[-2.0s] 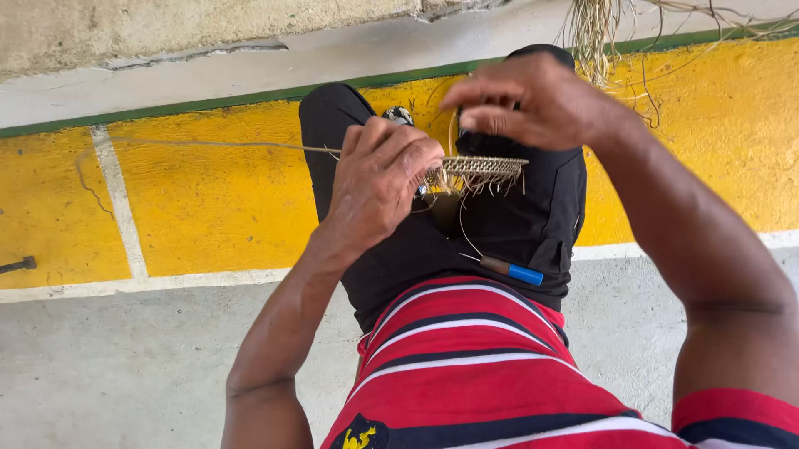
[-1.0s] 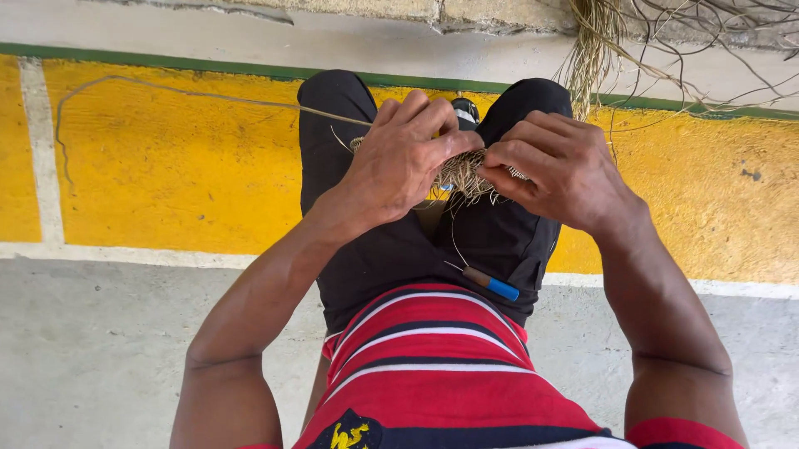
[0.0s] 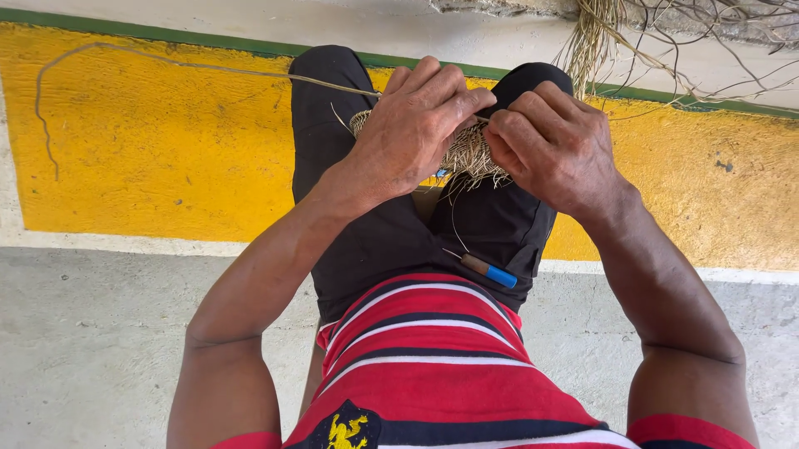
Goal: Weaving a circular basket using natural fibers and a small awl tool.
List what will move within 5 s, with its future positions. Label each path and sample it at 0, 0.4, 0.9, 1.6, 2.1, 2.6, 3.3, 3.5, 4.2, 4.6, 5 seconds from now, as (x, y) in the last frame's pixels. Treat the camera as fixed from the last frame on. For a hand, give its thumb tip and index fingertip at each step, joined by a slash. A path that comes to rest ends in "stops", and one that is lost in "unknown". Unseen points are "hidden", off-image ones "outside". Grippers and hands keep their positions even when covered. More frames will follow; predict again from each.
round woven fiber basket: (439, 145) (442, 144) (448, 153) (438, 168) (451, 176) (455, 171) (464, 171) (457, 175) (454, 178) (450, 168) (454, 166)
left hand: (465, 125)/(490, 96) (472, 130)/(473, 113) (470, 147)/(470, 130) (461, 196)/(459, 180) (456, 198)/(458, 185) (463, 198)/(468, 182) (456, 179)/(464, 165) (441, 195)/(439, 172) (448, 213)/(451, 196) (453, 200)/(459, 185) (450, 160)/(498, 138)
right hand: (487, 133)/(499, 129) (486, 147)/(497, 139) (491, 150)/(497, 149) (477, 190)/(476, 181) (493, 150)/(487, 137) (489, 112)/(492, 114) (474, 139)/(500, 156) (496, 182)/(506, 172) (487, 216)/(499, 195) (469, 183)/(478, 185) (491, 165)/(489, 147)

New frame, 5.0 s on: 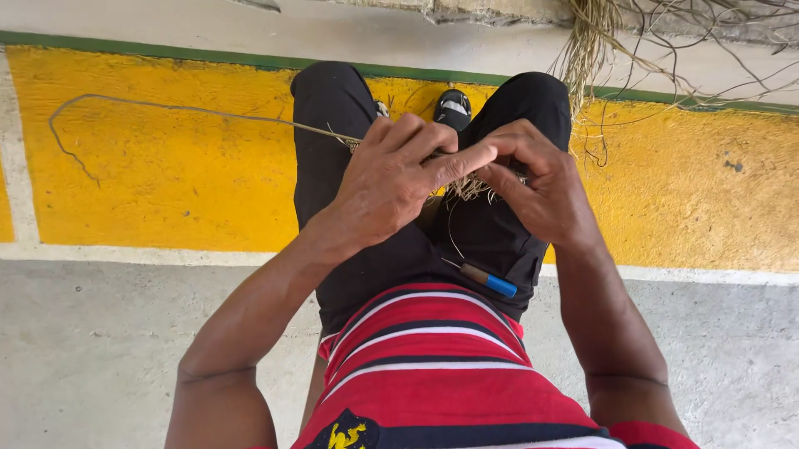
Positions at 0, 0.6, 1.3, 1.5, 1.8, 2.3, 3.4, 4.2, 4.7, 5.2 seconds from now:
round woven fiber basket: (443, 172) (446, 156) (438, 150) (431, 140) (436, 129) (433, 146) (432, 156) (430, 165) (434, 171) (442, 169)
blue-handled awl: (484, 278) (484, 278) (484, 278) (484, 278) (475, 280) (477, 184) (452, 226) (438, 237) (441, 242) (448, 243)
left hand: (440, 165)/(486, 144) (448, 168)/(445, 122) (445, 136)/(447, 117) (441, 119)/(443, 111) (453, 98)/(457, 92) (455, 136)/(457, 125) (422, 172)/(439, 159) (415, 201)/(414, 168) (409, 176)/(404, 150) (407, 168)/(404, 143)
right hand: (480, 170)/(478, 152) (480, 150)/(471, 132) (478, 139)/(489, 112) (479, 247)/(486, 234) (472, 293)/(479, 271) (475, 202)/(485, 162) (543, 159)/(529, 149) outside outside outside

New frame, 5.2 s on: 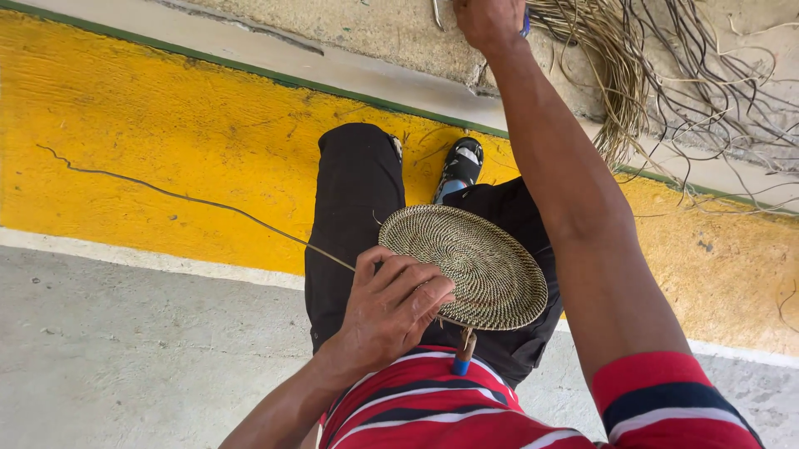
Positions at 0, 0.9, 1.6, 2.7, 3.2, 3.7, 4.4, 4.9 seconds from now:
small wooden-handled knife: (506, 86) (556, 260) (558, 278) (581, 197) hidden hidden (623, 138) (562, 314)
short pale fiber strand: hidden (519, 257) (501, 226) (564, 187) hidden hidden outside outside
long pale fiber strand: hidden hidden hidden hidden hidden hidden (588, 217) (510, 236)
left hand: (450, 304)/(454, 285) (517, 199)/(515, 193) (504, 200)/(497, 195) (463, 181)/(454, 173) (422, 170)/(418, 169) (410, 173)/(409, 168) (550, 153)/(546, 142) (501, 124)/(501, 122)
right hand: outside/(464, 5) (514, 271)/(508, 270) (525, 280)/(520, 274) (542, 203)/(540, 206) unknown

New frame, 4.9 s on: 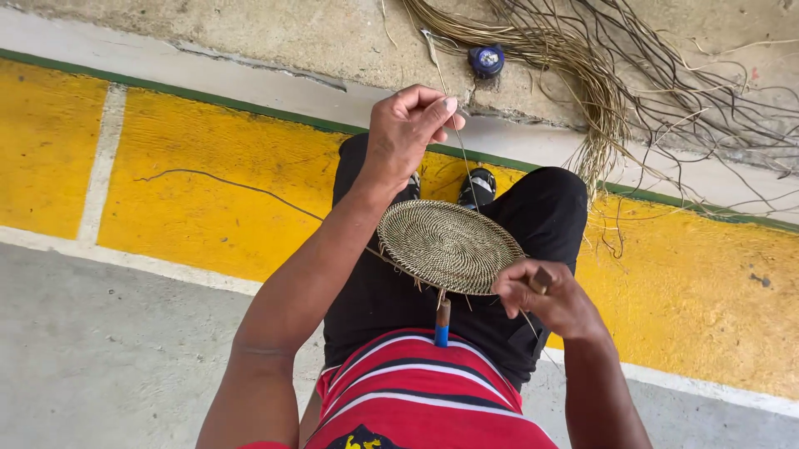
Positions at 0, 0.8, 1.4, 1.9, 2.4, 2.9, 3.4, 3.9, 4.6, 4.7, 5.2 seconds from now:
small wooden-handled knife: (541, 281) (532, 194) (543, 211) (522, 205) (544, 215) (539, 222) (652, 193) (520, 220) (523, 183) (521, 182) (518, 131)
long pale fiber strand: (474, 197) (427, 291) (426, 307) (425, 305) (428, 310) (430, 313) (432, 308) (437, 303) (438, 306) (437, 306) (394, 286)
left hand: (449, 103)/(453, 104) (495, 196)/(494, 208) (499, 218)/(496, 241) (498, 212)/(499, 231) (501, 223)/(502, 250) (505, 227)/(507, 254) (495, 227)/(493, 251) (504, 229)/(493, 236) (486, 217)/(477, 225) (484, 218)/(476, 224) (416, 180)/(418, 195)
right hand: (504, 286)/(500, 286) (535, 201)/(519, 188) (541, 221)/(550, 200) (520, 217)/(517, 200) (537, 224)/(542, 206) (533, 231)/(538, 208) (621, 215)/(628, 191) (514, 235)/(513, 217) (517, 199)/(522, 181) (515, 199)/(521, 181) (516, 142)/(515, 133)

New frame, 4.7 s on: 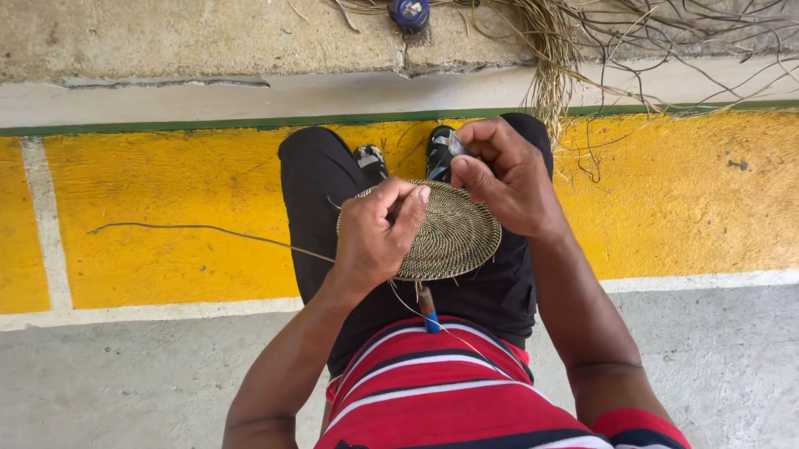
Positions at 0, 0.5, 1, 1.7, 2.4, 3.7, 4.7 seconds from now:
round woven fiber basket: (421, 229) (421, 229) (421, 229) (421, 229) (413, 220) (411, 211) (410, 240)
blue-handled awl: (427, 307) (427, 307) (427, 307) (427, 307) (474, 272) (467, 322) (467, 322)
small wooden-handled knife: (457, 146) (454, 82) (461, 37) hidden hidden hidden hidden
long pale fiber strand: (399, 297) (352, 285) (347, 291) (419, 249) (501, 200) hidden (479, 312)
left hand: (427, 193)/(423, 200) (347, 168)/(357, 183) (368, 186)/(373, 187) (393, 273)/(382, 245) (450, 224)/(461, 204) (433, 193)/(430, 190) (417, 240)/(411, 226)
right hand: (459, 163)/(462, 141) (455, 94)/(453, 84) (420, 75)/(417, 81) (703, 179)/(677, 169) (486, 253)/(484, 248) (524, 257)/(528, 240) (446, 253)/(449, 238)

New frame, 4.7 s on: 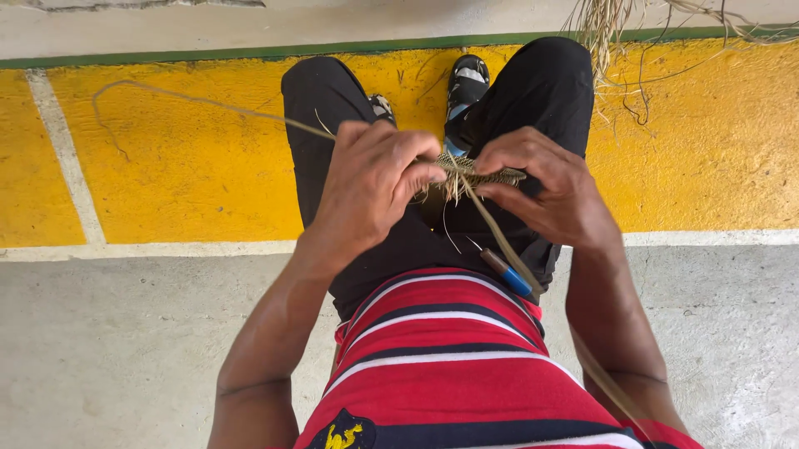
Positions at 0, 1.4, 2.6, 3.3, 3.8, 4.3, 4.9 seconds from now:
round woven fiber basket: (434, 172) (423, 157) (436, 146) (428, 141) stops
long pale fiber strand: (512, 256) (534, 275) (476, 97) (458, 159) (461, 158) (459, 146) (460, 144)
left hand: (443, 170)/(436, 151) (434, 176)/(437, 153) (438, 144)/(452, 127) (446, 126)/(450, 113) (453, 154)/(451, 114) (454, 159)/(457, 116) (452, 155)/(455, 109)
right hand: (477, 188)/(482, 168) (474, 159)/(472, 135) unknown

